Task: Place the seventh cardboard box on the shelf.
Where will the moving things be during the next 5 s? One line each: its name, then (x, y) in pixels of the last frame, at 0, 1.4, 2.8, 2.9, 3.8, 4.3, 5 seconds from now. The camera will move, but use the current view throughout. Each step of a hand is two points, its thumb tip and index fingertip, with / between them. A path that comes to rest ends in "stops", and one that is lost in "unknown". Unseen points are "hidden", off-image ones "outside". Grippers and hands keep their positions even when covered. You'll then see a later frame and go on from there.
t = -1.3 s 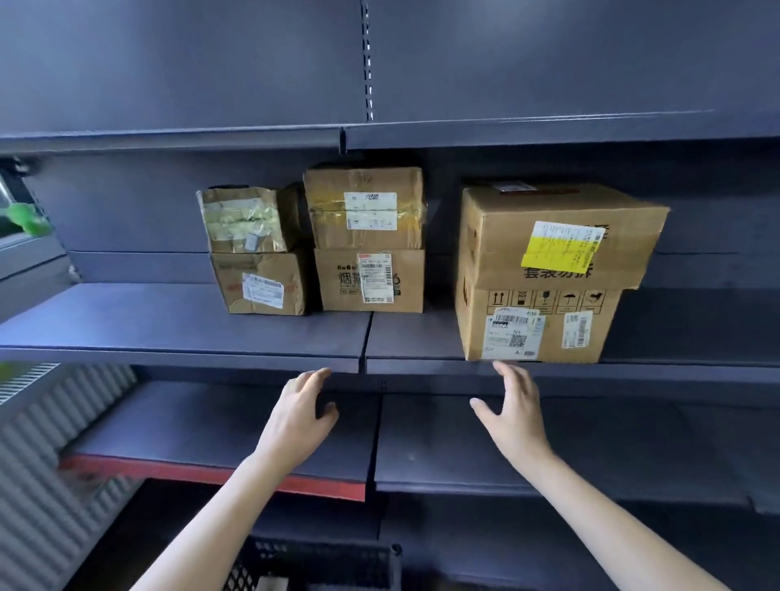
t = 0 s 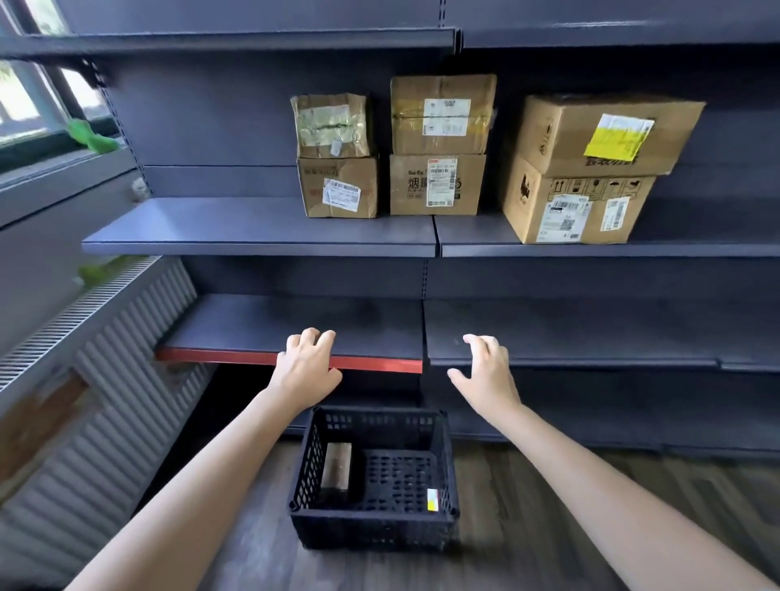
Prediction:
small cardboard box with white shipping label: (336, 470) (336, 470) (336, 470) (338, 464) (357, 442) (354, 352) (310, 191)
left hand: (331, 368)/(329, 332) (314, 433)/(318, 420) (345, 478)/(337, 463) (347, 477)/(336, 464) (357, 450)/(347, 434) (345, 362)/(339, 352) (283, 213)/(290, 187)
right hand: (453, 368)/(465, 336) (378, 436)/(383, 418) (399, 494)/(405, 482) (401, 498)/(407, 486) (394, 457)/(399, 442) (390, 386)/(394, 368) (376, 219)/(379, 188)

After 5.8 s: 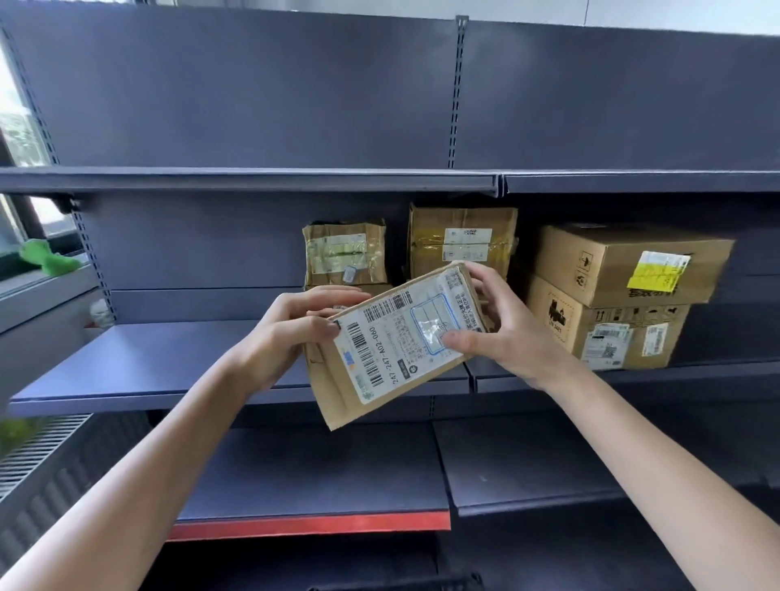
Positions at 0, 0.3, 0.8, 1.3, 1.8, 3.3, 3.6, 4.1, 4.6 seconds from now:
small cardboard box with white shipping label: (397, 342) (395, 346) (399, 335) (373, 342) (380, 372) (373, 455) (377, 439) (377, 397) (380, 390)
left hand: (336, 334)/(370, 305) (340, 322)/(368, 298) (360, 346)/(314, 314) (396, 379)/(360, 347) (365, 410)/(354, 354) (311, 412)/(327, 366) (315, 417)/(331, 379) (328, 416)/(327, 380) (334, 415)/(335, 372)
right hand: (440, 339)/(443, 262) (434, 344)/(439, 269) (422, 354)/(465, 318) (392, 374)/(440, 343) (400, 409)/(416, 348) (404, 473)/(388, 413) (407, 444)/(395, 394) (410, 433)/(427, 384) (413, 411)/(426, 370)

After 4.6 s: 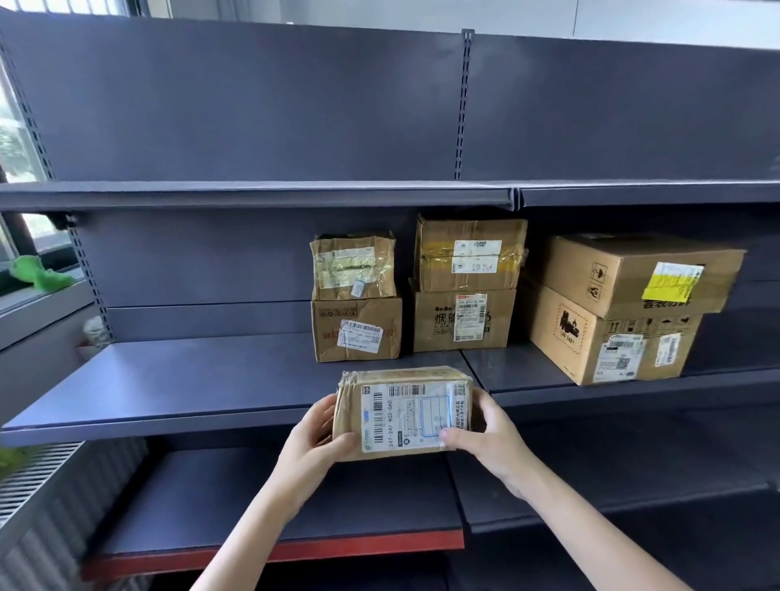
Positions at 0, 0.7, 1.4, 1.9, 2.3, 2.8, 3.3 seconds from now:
small cardboard box with white shipping label: (403, 413) (482, 386) (489, 356) (467, 349) (460, 349) (454, 345) (453, 345)
left hand: (358, 443)/(357, 396) (446, 411)/(437, 373) (464, 376)/(451, 347) (445, 369)/(430, 343) (440, 370)/(424, 346) (435, 362)/(419, 341) (434, 365)/(414, 344)
right hand: (439, 435)/(450, 390) (509, 400)/(520, 371) (511, 368)/(523, 344) (486, 364)/(494, 339) (477, 363)/(486, 342) (472, 359)/(481, 337) (472, 357)/(482, 338)

